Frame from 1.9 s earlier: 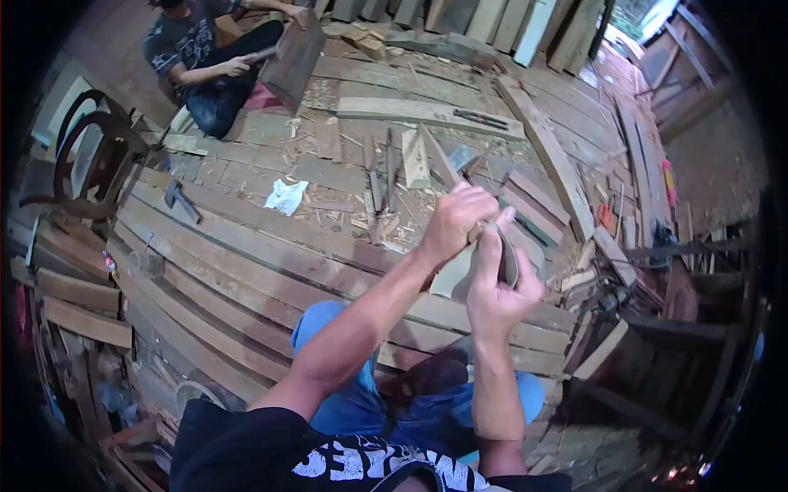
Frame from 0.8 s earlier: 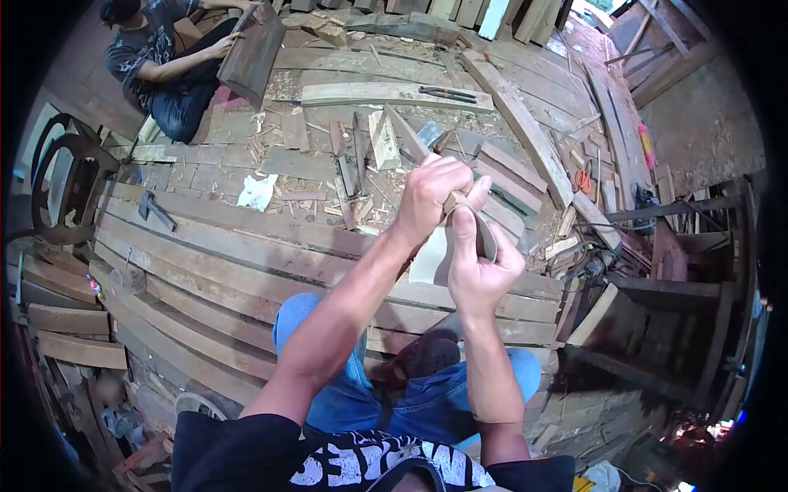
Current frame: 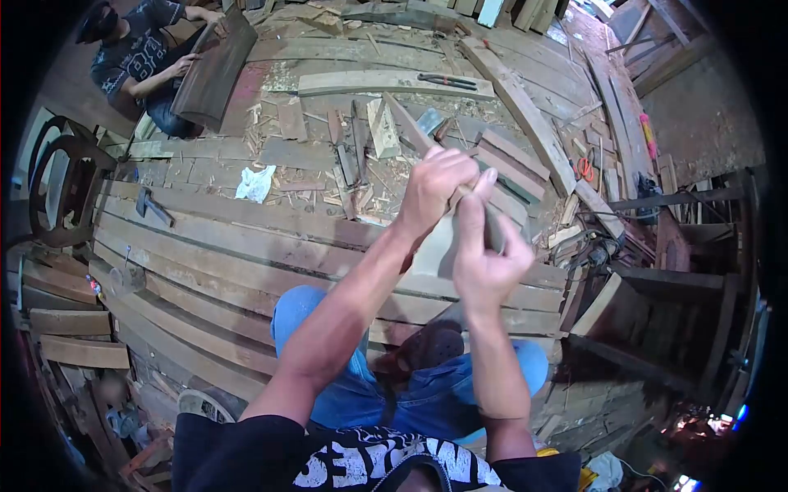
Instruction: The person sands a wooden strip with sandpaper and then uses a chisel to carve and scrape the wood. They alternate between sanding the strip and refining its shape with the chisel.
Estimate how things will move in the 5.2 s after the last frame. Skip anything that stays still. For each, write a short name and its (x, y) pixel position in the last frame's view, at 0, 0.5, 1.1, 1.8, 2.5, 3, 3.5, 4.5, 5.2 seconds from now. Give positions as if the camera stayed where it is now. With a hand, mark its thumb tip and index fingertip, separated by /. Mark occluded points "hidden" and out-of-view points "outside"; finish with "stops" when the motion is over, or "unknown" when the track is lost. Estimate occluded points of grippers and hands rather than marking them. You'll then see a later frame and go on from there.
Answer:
long square wooden strip: (420, 140) (425, 145) (429, 147) (427, 146) (425, 146) (425, 142) (426, 145) (431, 156) (426, 154)
folded sandpaper sheet: (456, 236) (477, 228) (459, 243) (452, 245) (475, 243) (473, 238) (467, 235) (472, 247) (460, 256)
left hand: (489, 178)/(458, 190) (490, 193)/(468, 192) (496, 187)/(467, 198) (492, 185)/(465, 196) (486, 186)/(463, 195) (494, 182)/(467, 193) (494, 196)/(472, 198) (500, 202)/(485, 199) (498, 186)/(471, 197)
right hand: (470, 205)/(467, 209) (479, 199)/(474, 211) (472, 213)/(471, 223) (466, 216)/(464, 235) (482, 212)/(477, 214) (475, 211)/(480, 242) (471, 204)/(480, 232) (486, 214)/(484, 233) (465, 227)/(469, 238)

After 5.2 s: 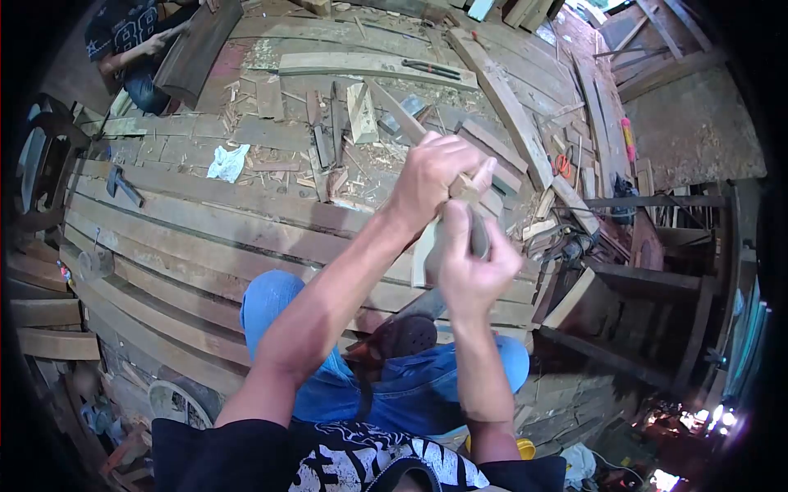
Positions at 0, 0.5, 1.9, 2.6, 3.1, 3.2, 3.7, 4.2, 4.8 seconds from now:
long square wooden strip: (417, 130) (401, 120) (405, 127) (409, 135) (411, 142) (413, 145) (406, 143) stops
folded sandpaper sheet: (448, 237) (454, 237) (472, 245) (478, 249) (485, 250) (496, 249) (487, 250) (480, 250) (476, 250)
left hand: (490, 168)/(462, 177) (479, 151)/(447, 166) (496, 200)/(464, 187) (489, 195)/(451, 186) (504, 211)/(453, 195) (501, 220)/(456, 203) (489, 215)/(452, 198) (485, 204)/(451, 192) (486, 204)/(462, 193)
right hand: (455, 207)/(457, 220) (464, 208)/(460, 213) (480, 219)/(485, 224) (491, 217)/(481, 226) (501, 213)/(488, 228) (506, 214)/(495, 226) (506, 219)/(496, 229) (493, 209)/(489, 214) (479, 212)/(487, 253)

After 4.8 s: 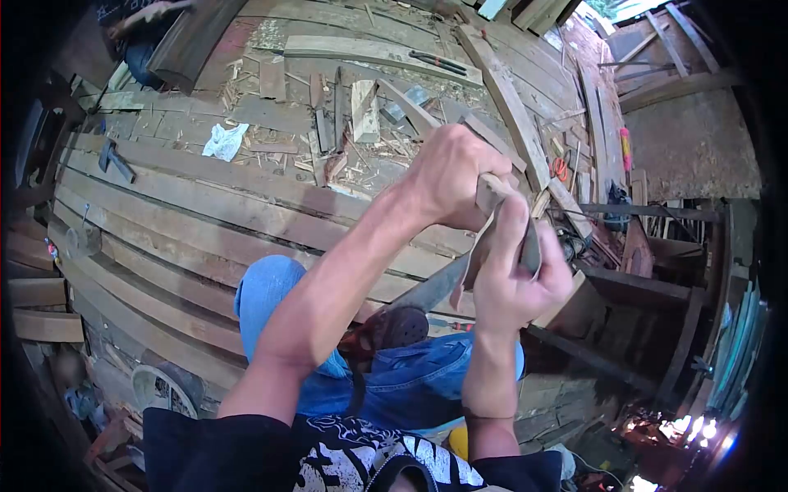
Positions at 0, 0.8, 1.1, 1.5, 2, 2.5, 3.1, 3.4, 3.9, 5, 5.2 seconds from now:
long square wooden strip: (426, 123) (442, 122) (452, 126) (457, 125) (453, 126) (453, 127) (454, 131) (457, 132) (459, 128) (462, 133) (463, 134)
folded sandpaper sheet: (497, 240) (497, 249) (508, 241) (497, 254) (498, 256) (497, 256) (516, 244) (519, 240) (519, 240) (509, 247) (514, 247)
left hand: (506, 195)/(482, 182) (501, 195)/(472, 186) (503, 199)/(474, 188) (505, 201)/(474, 187) (503, 206)/(474, 192) (509, 202)/(474, 193) (507, 201)/(475, 193) (510, 205)/(482, 193) (510, 202)/(477, 189) (506, 196)/(476, 191) (512, 204)/(485, 198)
right hand: (503, 202)/(507, 243) (505, 204)/(510, 237) (510, 198)/(517, 226) (498, 216)/(506, 249) (500, 214)/(512, 243) (500, 213)/(510, 250) (518, 205)/(521, 244) (520, 206)/(520, 241) (520, 203)/(522, 242) (506, 213)/(512, 249) (518, 207)/(527, 235)

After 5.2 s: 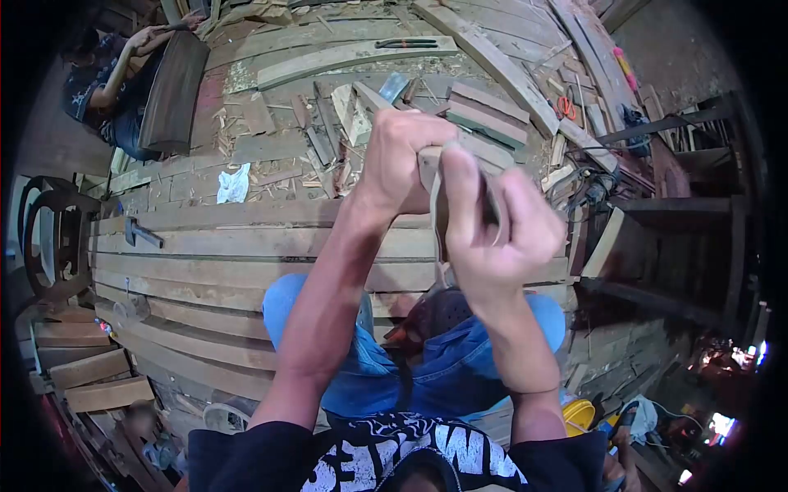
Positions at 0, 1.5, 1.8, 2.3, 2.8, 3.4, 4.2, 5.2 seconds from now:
long square wooden strip: (382, 108) (391, 118) (375, 112) (367, 97) (372, 95) (377, 96) (384, 97) (399, 107)
folded sandpaper sheet: (463, 204) (502, 211) (529, 203) (442, 282) (444, 292) (442, 297) (455, 283) (497, 228)
left hand: (466, 158)/(430, 162) (475, 162)/(443, 165) (460, 150)/(428, 166) (456, 150)/(424, 154) (462, 146)/(429, 151) (466, 146)/(433, 153) (473, 141)/(438, 154) (503, 161)/(457, 170)
right hand: (449, 160)/(476, 187) (491, 165)/(509, 193) (517, 159)/(523, 186) (405, 256)/(423, 195) (394, 272)/(421, 208) (399, 303)/(427, 227) (425, 257)/(475, 173) (488, 197)/(510, 226)

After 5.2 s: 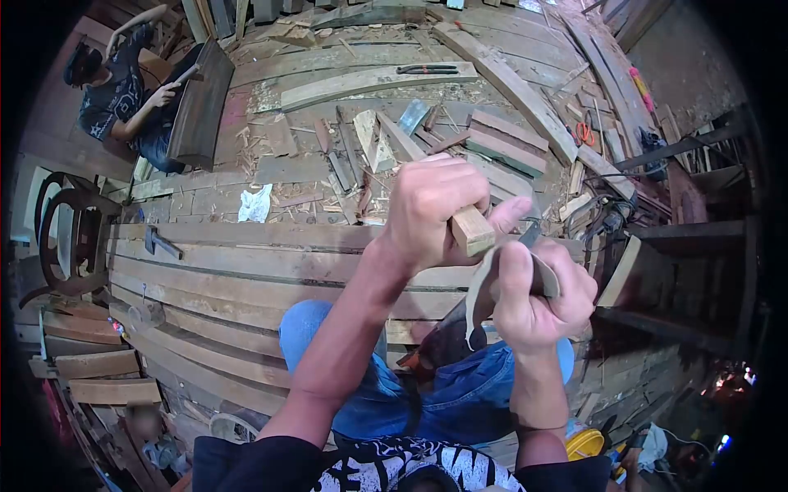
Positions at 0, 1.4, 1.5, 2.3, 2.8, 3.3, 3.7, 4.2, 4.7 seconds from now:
long square wooden strip: (414, 151) (379, 177) (377, 175) (394, 193) (390, 188) (395, 183) (305, 171) (333, 157) (347, 168)
folded sandpaper sheet: (504, 276) (467, 290) (450, 300) (489, 291) (468, 302) (521, 278) (520, 250) (477, 234) (457, 245)
left hand: (515, 206)/(469, 216) (481, 249)/(451, 241) (476, 241)/(448, 236) (492, 256)/(468, 247) (489, 249)/(458, 240) (497, 231)/(470, 234) (396, 183)/(358, 220) (438, 156)/(387, 177) (493, 188)/(446, 196)
right hand: (496, 246)/(517, 273) (477, 242)/(478, 270) (460, 250)/(469, 273) (475, 241)/(500, 284) (453, 253)/(487, 292) (528, 215)/(530, 253) (515, 193)/(529, 226) (428, 218)/(487, 150) (401, 241)/(576, 122)

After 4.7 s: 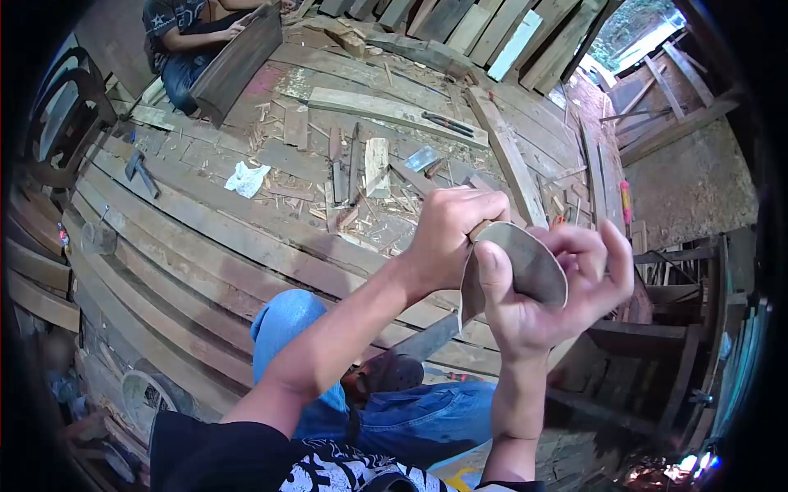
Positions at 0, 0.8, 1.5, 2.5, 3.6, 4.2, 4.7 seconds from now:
long square wooden strip: (426, 187) (418, 192) (408, 194) (378, 316) (509, 336) (472, 319) (462, 319)
folded sandpaper sheet: (515, 264) (493, 287) (517, 358) (612, 347) (528, 346) (491, 332) (479, 321)
left hand: (525, 241)/(490, 236) (507, 248)/(491, 240) (527, 274)/(511, 266) (547, 342)/(556, 305) (511, 346)/(499, 338) (481, 324)/(466, 320) (468, 326)/(450, 322)
right hand: (474, 253)/(598, 218) (458, 287)/(490, 229) (476, 340)/(535, 282) (599, 346)/(604, 289) (518, 345)/(529, 326) (482, 334)/(488, 316) (471, 323)/(472, 309)

